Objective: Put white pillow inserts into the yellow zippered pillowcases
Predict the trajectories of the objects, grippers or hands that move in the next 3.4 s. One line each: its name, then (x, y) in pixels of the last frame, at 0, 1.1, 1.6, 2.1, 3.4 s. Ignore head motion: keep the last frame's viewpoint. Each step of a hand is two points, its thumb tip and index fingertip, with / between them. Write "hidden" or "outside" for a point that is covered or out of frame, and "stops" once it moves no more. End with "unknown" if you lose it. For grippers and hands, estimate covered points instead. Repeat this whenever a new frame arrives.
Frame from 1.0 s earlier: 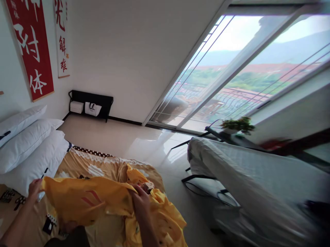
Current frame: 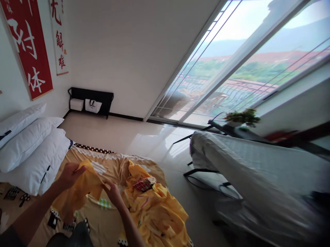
yellow rabbit-print pillowcase: (80, 189) (81, 176) (84, 176) (94, 186) (71, 167)
left hand: (84, 165)/(72, 174) (31, 152)/(32, 163) (36, 155)/(38, 157) (90, 169)/(93, 169) (29, 125)/(25, 136)

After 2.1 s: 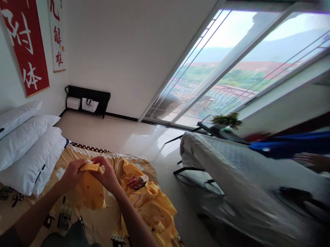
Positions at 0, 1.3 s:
yellow rabbit-print pillowcase: (91, 185) (68, 166)
left hand: (87, 168)/(90, 168) (25, 123)/(21, 134)
right hand: (90, 171)/(90, 164) (126, 181)/(120, 176)

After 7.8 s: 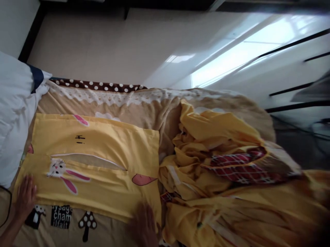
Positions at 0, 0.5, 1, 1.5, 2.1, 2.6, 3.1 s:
left hand: (38, 187)/(34, 177) (80, 134)/(82, 125) (65, 130)/(62, 120) (64, 130)/(62, 121) (64, 128)/(61, 119) (68, 142)/(67, 131) (81, 165)/(81, 154)
right hand: (135, 213)/(142, 201) (97, 141)/(96, 132) unknown

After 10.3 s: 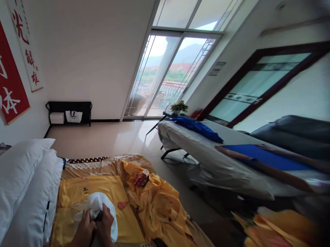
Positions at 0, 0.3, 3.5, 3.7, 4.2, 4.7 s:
yellow rabbit-print pillowcase: (93, 196) (93, 196) (84, 196) stops
white pillow insert: (98, 216) (104, 220) (117, 195) (117, 195) (119, 195) (121, 197)
left hand: (94, 223)/(94, 211) (98, 228)/(101, 214) (87, 210)/(88, 209) (87, 207)/(87, 207) (87, 202)/(86, 202) (87, 209)/(85, 210)
right hand: (97, 216)/(99, 205) (108, 224)/(109, 214) (91, 203)/(88, 198) (90, 205)/(88, 199) (86, 201)/(84, 202) (90, 199)/(87, 195)

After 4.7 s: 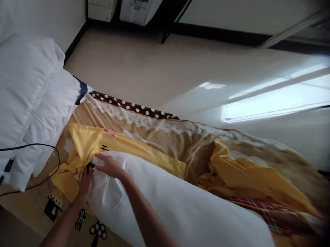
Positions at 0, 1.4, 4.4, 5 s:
yellow rabbit-print pillowcase: (93, 150) (97, 150) (93, 158) (107, 160)
white pillow insert: (173, 206) (172, 214) (176, 227) (178, 233)
left hand: (91, 169)/(89, 164) (103, 168)/(105, 164) (95, 225)/(95, 222) (125, 161)/(126, 157)
right hand: (99, 164)/(97, 154) (101, 231)/(93, 213) (114, 191)/(107, 180) (130, 185)/(127, 180)

